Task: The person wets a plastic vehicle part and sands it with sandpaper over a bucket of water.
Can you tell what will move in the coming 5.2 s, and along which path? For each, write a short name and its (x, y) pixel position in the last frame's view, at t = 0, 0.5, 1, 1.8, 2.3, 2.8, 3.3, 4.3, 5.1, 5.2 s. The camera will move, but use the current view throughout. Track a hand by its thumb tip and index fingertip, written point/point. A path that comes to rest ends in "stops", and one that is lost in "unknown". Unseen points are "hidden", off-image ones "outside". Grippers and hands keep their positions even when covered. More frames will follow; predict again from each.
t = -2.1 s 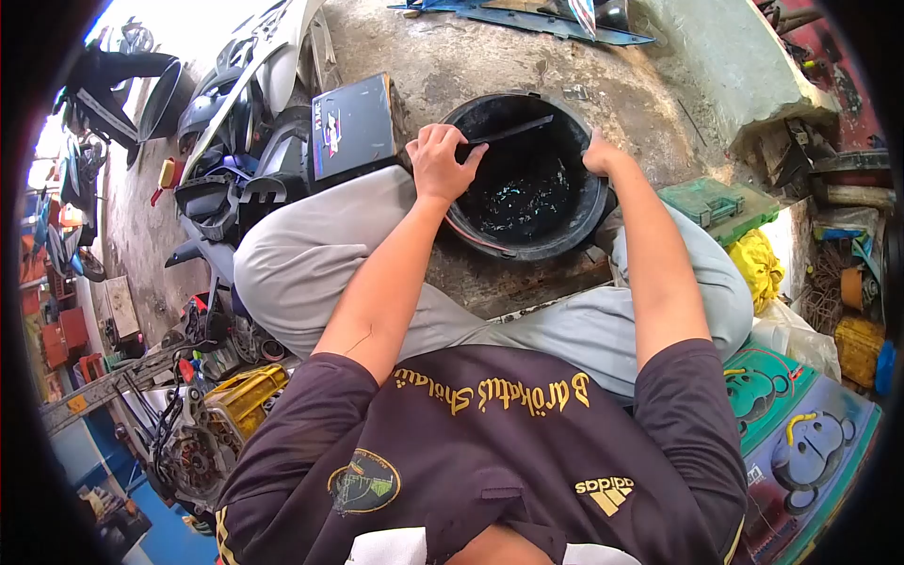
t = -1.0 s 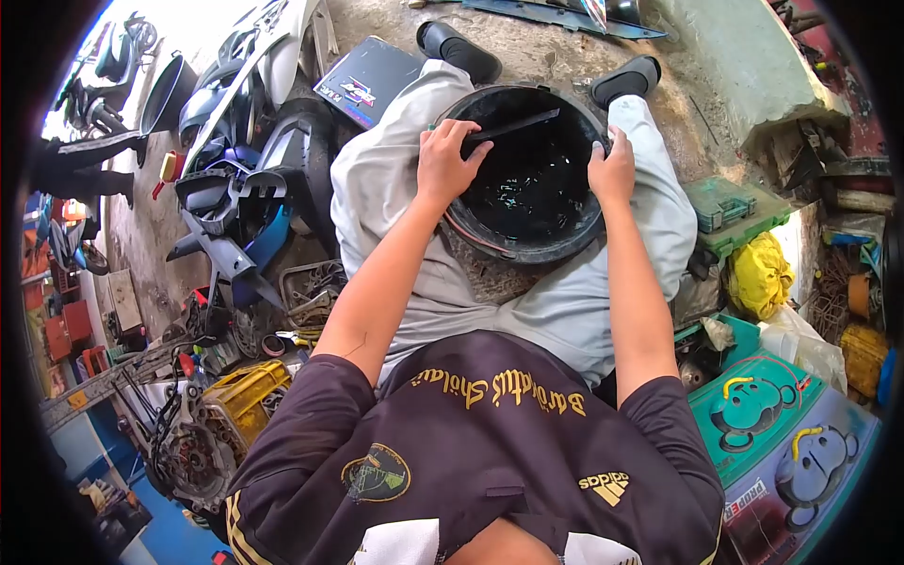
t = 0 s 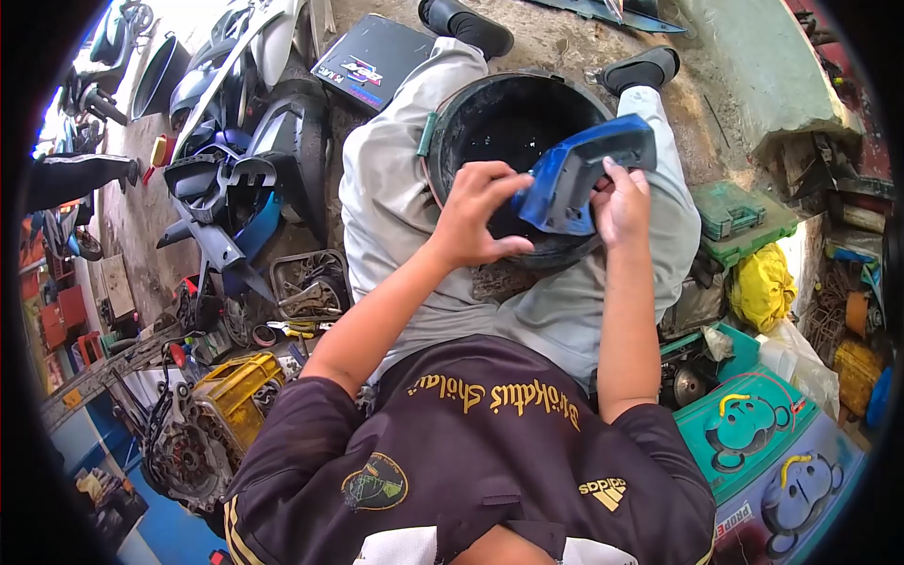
blue and black plastic vehicle panel: (582, 167) (567, 154) (485, 104) (488, 98) (490, 95) (490, 97) (492, 94) (496, 92) stops
small piece of sandpaper: hidden hidden hidden hidden hidden hidden hidden (568, 177) (571, 173) (580, 162)
left hand: (535, 241)/(529, 182) (537, 170)/(527, 139) (446, 121)/(453, 114) (449, 122)/(456, 119) (451, 121)/(457, 117) (448, 121)/(456, 116) (451, 120)/(457, 114) (450, 114)/(448, 105) (460, 112)/(432, 100) (466, 122)/(450, 108)
right hand: (608, 159)/(606, 151) (579, 157)/(564, 147) (543, 193)/(550, 169) (543, 189)/(544, 183) (540, 207)/(541, 203) (522, 197)/(521, 192) (528, 224)/(530, 228) (574, 172)/(559, 152) (566, 142)/(558, 142) (560, 164)/(562, 148)

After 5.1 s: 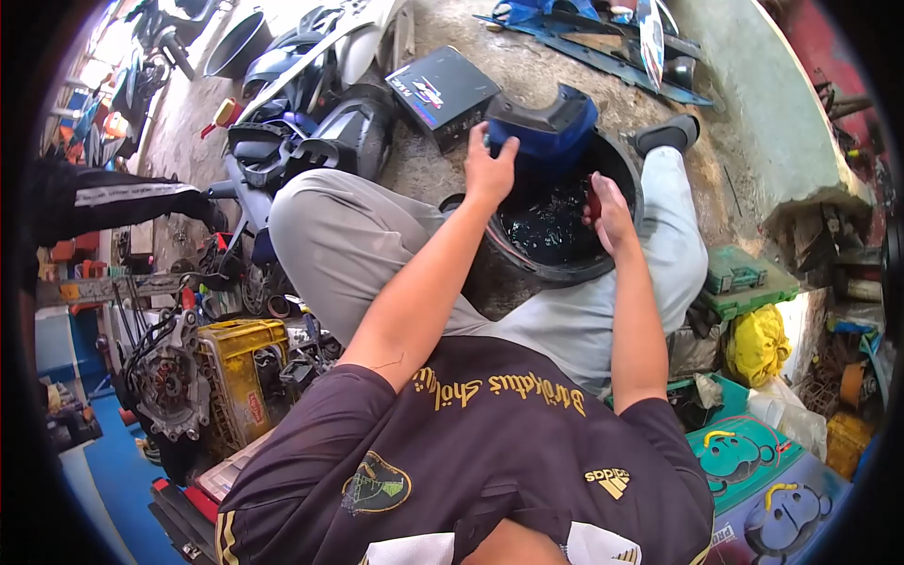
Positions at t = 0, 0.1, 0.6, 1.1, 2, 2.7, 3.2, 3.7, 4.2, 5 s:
blue and black plastic vehicle panel: (544, 133) (544, 133) (535, 148) (554, 156) (574, 133) (568, 149) (514, 166) (511, 171) (525, 160) (529, 167)
small piece of sandpaper: (592, 205) (600, 193) (599, 122) (594, 119) (649, 136) (649, 156) (557, 207) (521, 187) (500, 200) (533, 180)
left hand: (513, 137)/(492, 125) (515, 146)/(504, 135) (516, 167)/(510, 150) (528, 153)/(533, 158) (531, 109)/(542, 118) (507, 131)/(529, 138) (478, 175)/(468, 176) (466, 160)/(476, 170) (485, 164)/(486, 167) (489, 165)/(482, 166)
right hand: (592, 177)/(585, 179) (584, 192)/(588, 181) (601, 130)/(591, 116) (592, 124)/(585, 115) (656, 154)/(642, 117) (663, 173)/(642, 130) (563, 218)/(549, 194) (531, 189)/(515, 172) (513, 205)/(496, 193) (542, 190)/(525, 173)

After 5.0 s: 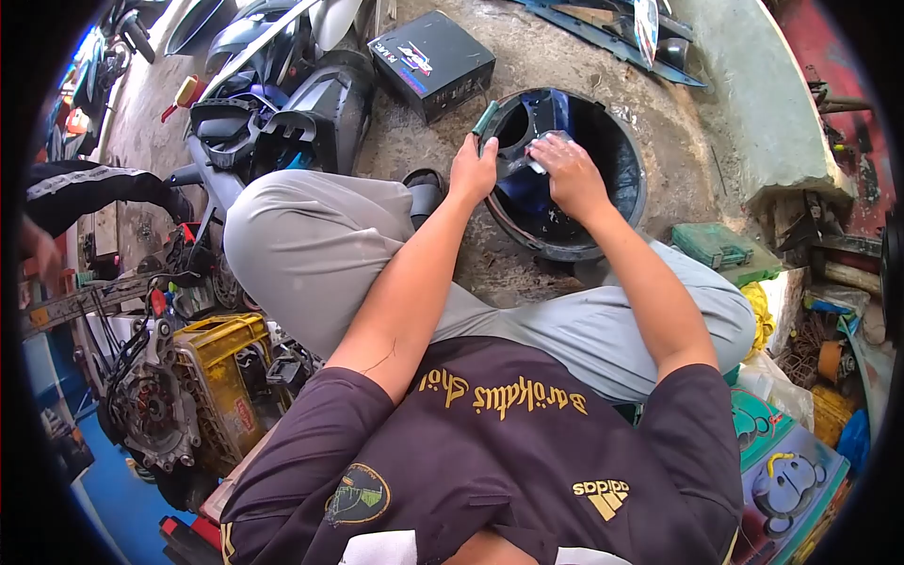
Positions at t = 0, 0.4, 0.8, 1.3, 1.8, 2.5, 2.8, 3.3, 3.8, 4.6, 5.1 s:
blue and black plastic vehicle panel: (534, 141) (541, 139) (541, 139) (531, 142) (489, 160) (493, 183) (495, 190) (502, 188) (502, 184) (500, 191) (506, 193)
small piece of sandpaper: (541, 155) (526, 167) (523, 158) (545, 147) (504, 173) (509, 190) (517, 189) (503, 226) (517, 196) (512, 203) (501, 236)
left hand: (492, 138)/(481, 138) (492, 134)/(481, 132) (492, 129)/(481, 127) (490, 134)/(478, 138) (448, 184)/(439, 192) (488, 158)/(456, 118) (484, 164)/(458, 115) (495, 161)/(461, 104) (498, 176)/(496, 142) (497, 184)/(498, 137) (496, 187)/(483, 123)
right hand: (550, 167)/(532, 148) (547, 179)/(527, 164) (535, 175)/(514, 161) (553, 163)/(537, 148) (511, 194)/(488, 182) (520, 214)/(497, 197) (522, 215)/(501, 197) (516, 252)/(493, 241) (523, 232)/(501, 216) (525, 237)/(496, 223) (511, 268)/(486, 263)

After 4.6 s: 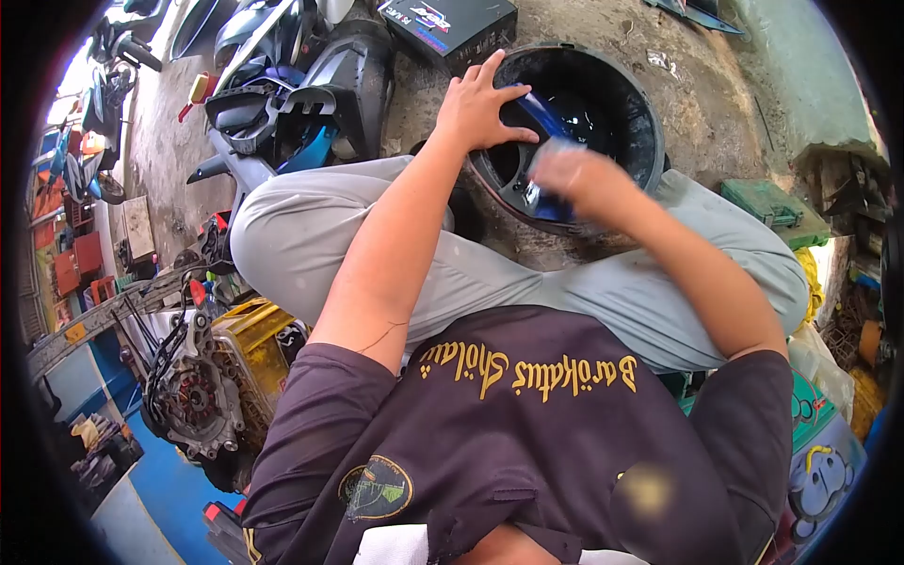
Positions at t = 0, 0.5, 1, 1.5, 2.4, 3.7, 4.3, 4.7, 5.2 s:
blue and black plastic vehicle panel: (537, 145) (543, 148) (539, 143) (540, 140) (542, 141) (542, 134) (547, 136) (557, 136) (540, 128)
small piece of sandpaper: (551, 158) (542, 194) (555, 157) (546, 160) (534, 181) (556, 141) (558, 156) (568, 192) (579, 151)
left hand: (533, 138)/(530, 88) (532, 141)/(511, 75) (534, 143)/(513, 80) (532, 142)/(515, 78) (534, 116)/(514, 80) (534, 123)/(506, 88) (534, 128)/(505, 90) (533, 130)/(508, 91) (510, 102)/(488, 103)
right hand: (568, 195)/(535, 180) (554, 229)/(526, 225) (568, 189)/(544, 180) (562, 192)/(539, 181) (554, 205)/(531, 196) (570, 178)/(542, 160) (570, 187)/(551, 172) (583, 228)/(553, 207) (582, 183)/(558, 164)

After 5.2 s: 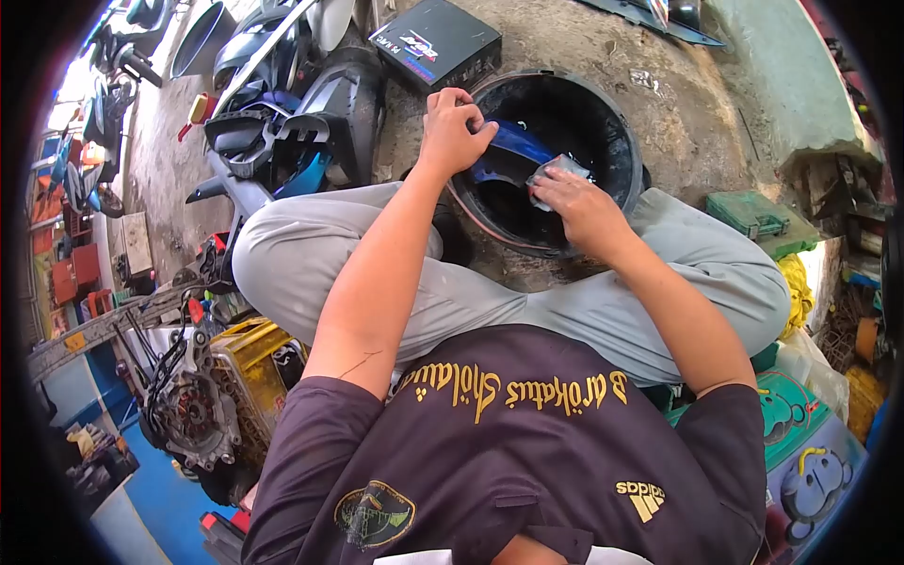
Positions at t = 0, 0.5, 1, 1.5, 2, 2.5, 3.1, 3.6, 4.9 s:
blue and black plastic vehicle panel: (520, 155) (529, 171) (531, 172) (534, 185) (573, 181) (571, 181) (566, 178) (566, 173) (560, 167)
small piece of sandpaper: (557, 177) (522, 178) (499, 191) (553, 161) (590, 182) (567, 197) (596, 172) (562, 190) (555, 192)
left hand: (491, 131)/(471, 133) (485, 153)/(480, 139) (498, 153)/(483, 132) (490, 161)/(503, 138) (550, 175)/(557, 156) (556, 175)/(557, 152) (568, 162)/(556, 150) (563, 160)/(552, 146) (557, 152)/(538, 140)
right hand: (560, 207)/(537, 189) (529, 192)/(526, 181) (502, 205)/(500, 197) (555, 170)/(550, 161) (589, 189)/(589, 181) (579, 212)/(577, 211) (599, 185)/(596, 179) (576, 194)/(568, 185) (556, 208)/(543, 197)

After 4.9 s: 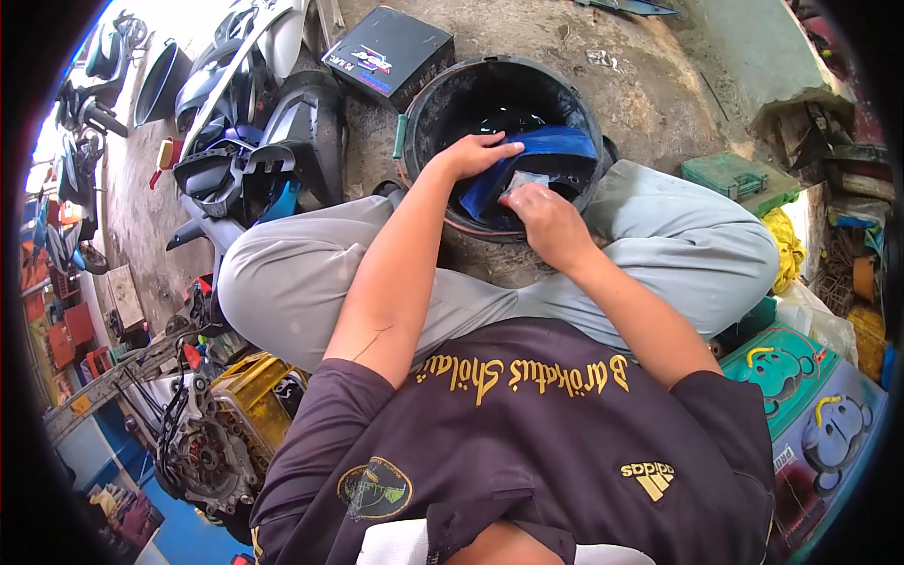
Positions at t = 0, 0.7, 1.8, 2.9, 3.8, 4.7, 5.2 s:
small piece of sandpaper: (525, 185) (543, 173) (544, 166) (519, 200) (558, 180) (571, 151) (533, 204)
right hand: (529, 202)/(514, 193) (553, 192)/(545, 176) (555, 177)/(545, 165) (528, 208)/(518, 202) (563, 193)/(561, 186) (575, 163)/(566, 158) (542, 214)/(530, 211)

